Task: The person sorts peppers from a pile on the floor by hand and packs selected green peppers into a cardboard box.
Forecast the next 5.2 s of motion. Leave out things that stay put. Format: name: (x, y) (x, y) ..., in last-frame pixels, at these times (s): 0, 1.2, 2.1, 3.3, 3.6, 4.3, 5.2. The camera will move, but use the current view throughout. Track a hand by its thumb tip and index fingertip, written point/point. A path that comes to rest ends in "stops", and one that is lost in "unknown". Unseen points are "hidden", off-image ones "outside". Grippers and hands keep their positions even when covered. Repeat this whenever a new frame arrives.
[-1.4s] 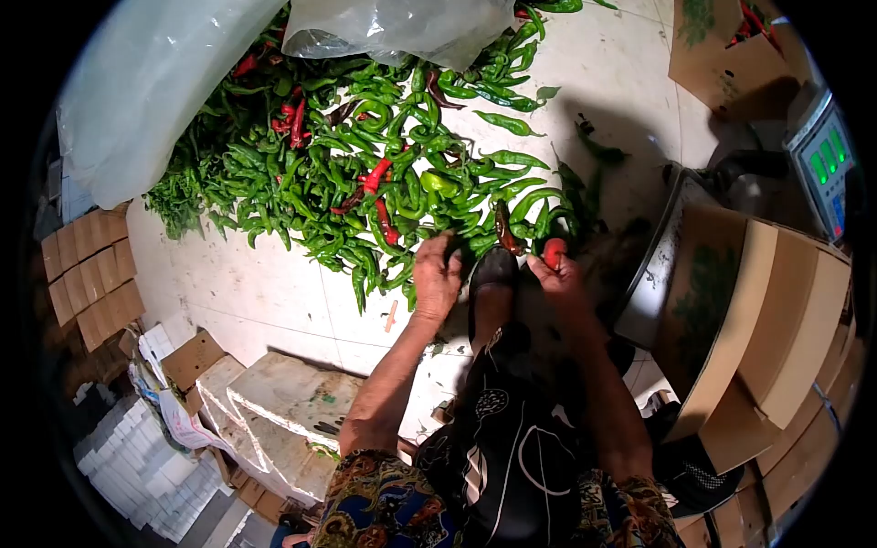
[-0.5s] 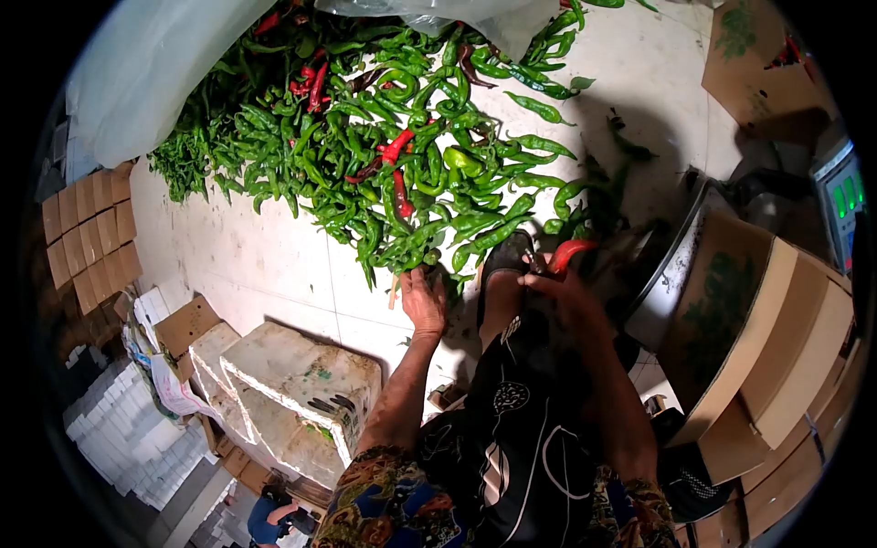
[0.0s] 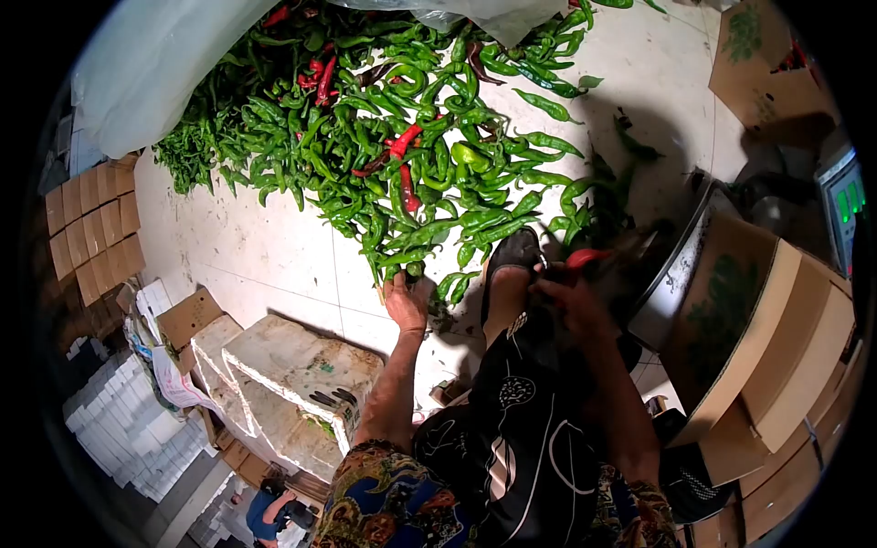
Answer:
bunch of red and green peppers: (575, 262) (550, 232) (593, 245) (608, 255) (607, 258) (632, 231) (631, 291)
dark red pepper: (478, 66) (478, 66) (478, 66) (494, 68) (499, 68) (537, 153) (540, 296)
left hand: (416, 283)/(401, 271) (495, 229)/(493, 197) (491, 140)/(481, 122) (518, 51)/(503, 41) (519, 89)/(509, 78) (567, 182)/(561, 152) (582, 324)/(568, 270)
right hand: (544, 283)/(542, 269) (524, 255)/(524, 234) (560, 269)/(562, 252) (583, 261)/(582, 259) (585, 264)/(583, 259) (623, 242)/(614, 214) (592, 330)/(608, 278)

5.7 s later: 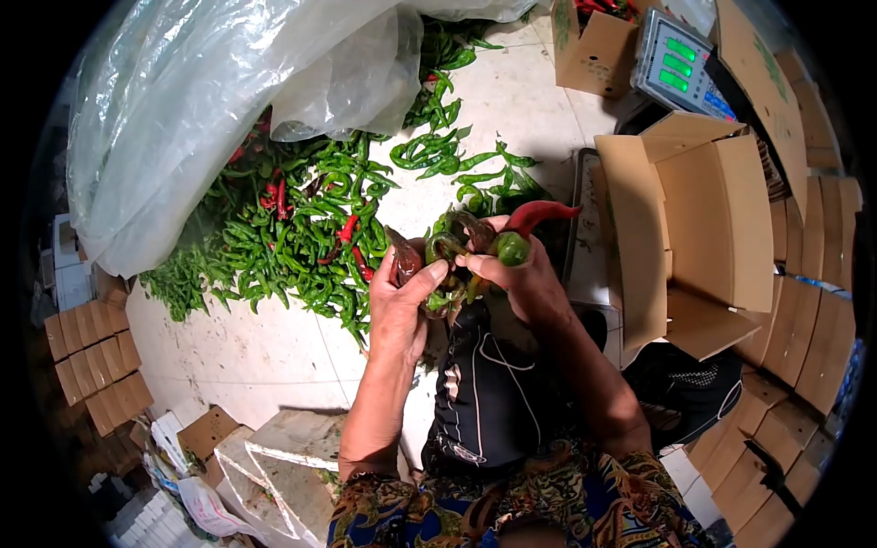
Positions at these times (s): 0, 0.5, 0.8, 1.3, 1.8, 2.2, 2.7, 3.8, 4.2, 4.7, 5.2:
bunch of red and green peppers: (504, 242) (455, 235) (514, 101) outside hidden hidden hidden hidden hidden hidden hidden
bright red pepper: (348, 227) (348, 227) (348, 227) (348, 227) (348, 227) (357, 225) (394, 243) (508, 270) (503, 285) (500, 270) (484, 257)
slim red pepper: (362, 263) (362, 263) (362, 263) (362, 263) (362, 263) (362, 263) (362, 263) (362, 263) (362, 263) (420, 246) (455, 262)
left hand: (443, 267)/(424, 239) (452, 237)/(468, 223) (504, 74)/(515, 66) (502, 147)/(506, 144) (364, 267)/(342, 257) (359, 229)/(348, 225) (390, 248)/(384, 244) (324, 306)/(325, 302) (289, 457)/(280, 456) (418, 261)/(408, 252) (453, 281)/(454, 274)
right hand: (471, 262)/(469, 234) (472, 265)/(497, 199) (549, 258)/(586, 192) (509, 278)/(511, 259) (476, 312)/(475, 304) (474, 291)/(474, 288) (451, 275)/(451, 269) (488, 275)/(487, 275) (490, 284)/(491, 289) (482, 275)/(482, 276) (459, 264)/(464, 262)

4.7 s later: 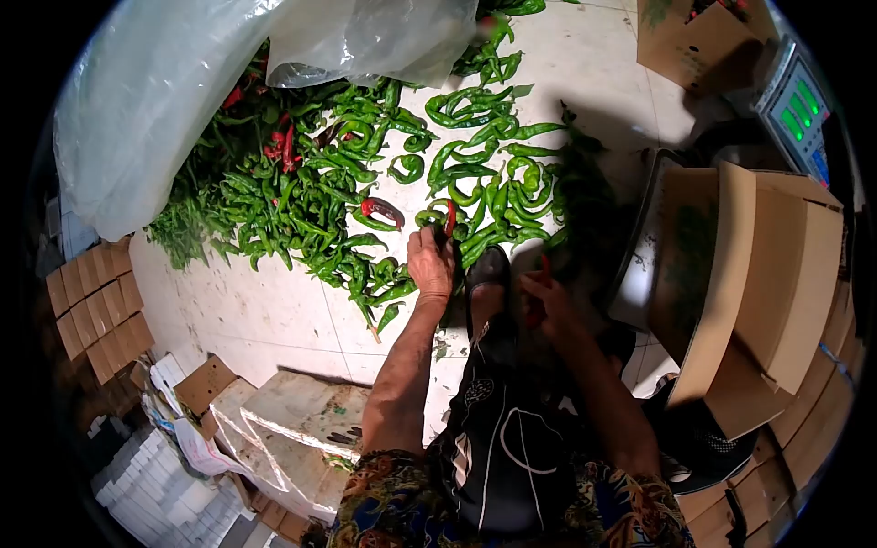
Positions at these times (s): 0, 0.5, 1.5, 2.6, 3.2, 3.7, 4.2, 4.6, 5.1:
bright red pepper: (541, 270) (525, 250) (543, 248) (476, 254) hidden hidden (520, 278) (510, 252) (517, 253)
slim red pepper: (449, 219) (490, 249) hidden hidden hidden hidden hidden hidden hidden
long red pepper: (288, 147) (288, 147) (288, 147) (288, 147) (288, 147) (398, 152) (454, 161) stops
left hand: (447, 243)/(436, 231) (488, 281)/(490, 273) (274, 406)/(267, 398) (375, 217)/(375, 220) (300, 186)/(295, 176) (375, 194)/(366, 164) (372, 166)/(363, 134) (464, 234)/(454, 227) (387, 142)/(386, 133)
right hand: (522, 277)/(521, 276) (497, 260)/(503, 254) (527, 258)/(526, 254) (467, 245)/(468, 233) (503, 293)/(509, 284) (501, 282)/(504, 274) (498, 294)/(504, 288) (495, 260)/(503, 258) (507, 262)/(496, 244)

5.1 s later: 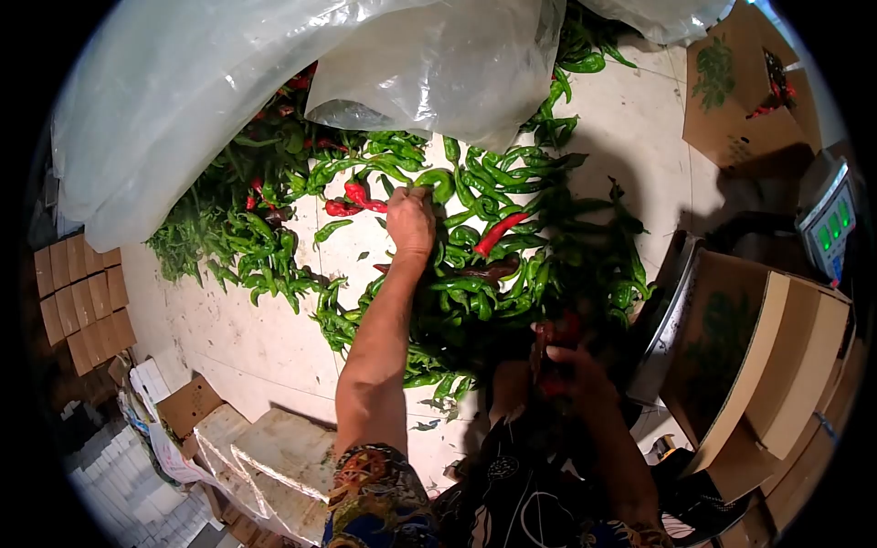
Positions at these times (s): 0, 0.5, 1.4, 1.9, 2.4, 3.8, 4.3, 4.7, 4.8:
bright red pepper: (559, 342) hidden hidden hidden hidden hidden (498, 339) (520, 347) (525, 343)
pair of short red peppers: (354, 200) (354, 200) (356, 195) (374, 267) (557, 349) hidden hidden hidden hidden
small green pepper: hidden hidden hidden hidden hidden (380, 150) (286, 368) (331, 510) (331, 510)
left hand: (426, 198)/(426, 187) (362, 279)/(362, 279) (369, 196)/(324, 194) (387, 273)/(363, 247) (551, 330)/(551, 299) (398, 153)/(380, 160) (304, 375)/(303, 370) (295, 509)/(278, 510) (290, 497)/(272, 496)
right hand: (551, 353)/(537, 330) (577, 343)/(567, 328) (574, 363)/(571, 354) (570, 363)/(563, 349) (591, 324)/(574, 319) (526, 361)/(526, 327) (486, 366)/(492, 320) (508, 362)/(507, 333) (518, 362)/(516, 332)

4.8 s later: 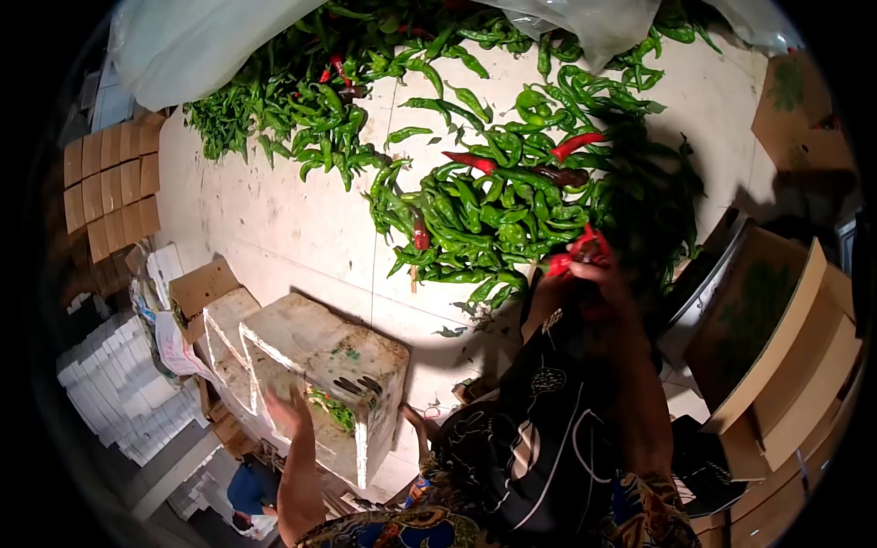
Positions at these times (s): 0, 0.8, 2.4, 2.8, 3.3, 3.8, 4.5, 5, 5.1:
bright red pepper: (584, 252) (610, 269) (651, 281) (685, 265) (781, 254) hidden hidden hidden hidden
long red pepper: (578, 142) (578, 142) (583, 151) (638, 244) (728, 289) hidden hidden hidden hidden
dark brown pepper: (563, 177) (563, 177) (568, 157) (636, 220) (743, 238) hidden hidden hidden hidden
left hand: (289, 385)/(270, 381) (438, 193)/(433, 171) (575, 178)/(576, 154) (647, 274)/(652, 230) (729, 310)/(733, 245) unknown
right hand: (575, 268)/(576, 241) (620, 292)/(612, 266) (642, 303)/(639, 285) (685, 254)/(673, 232) (783, 265)/(796, 230) unknown

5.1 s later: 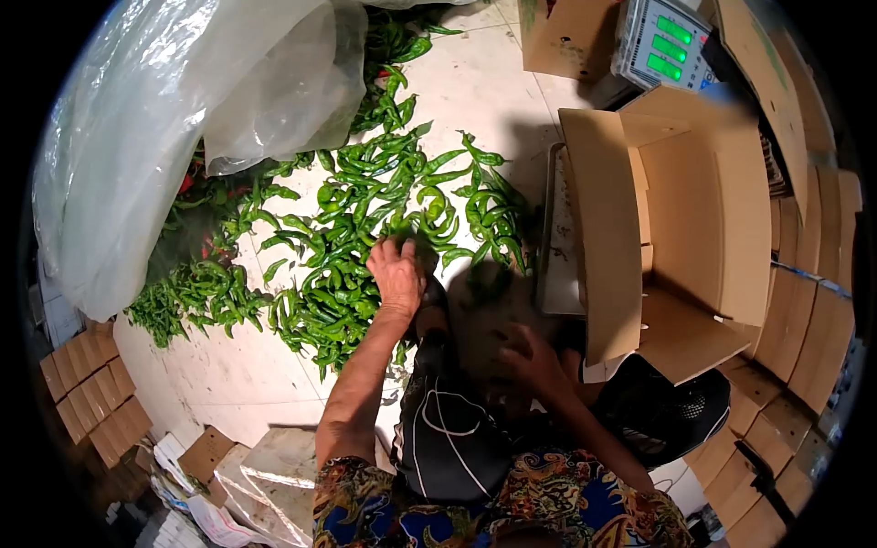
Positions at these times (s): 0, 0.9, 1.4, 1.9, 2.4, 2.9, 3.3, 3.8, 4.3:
curved green pepper: hidden hidden hidden hidden hidden hidden (356, 336) (341, 330) (337, 328)
left hand: (426, 264)/(425, 241) (476, 175)/(488, 147) (378, 198)/(370, 177) (335, 264)/(327, 248) (399, 288)/(377, 262) (373, 344)/(370, 336) (365, 325)/(366, 331) (353, 340)/(345, 333) (334, 339)/(337, 324)
right hand: (500, 353)/(510, 325) (481, 283)/(496, 254) (475, 274)/(485, 250) (450, 270)/(454, 244) (435, 278)/(442, 248) (457, 276)/(475, 251) (466, 297)/(477, 282) (460, 302)/(464, 290) (461, 301)/(467, 289)

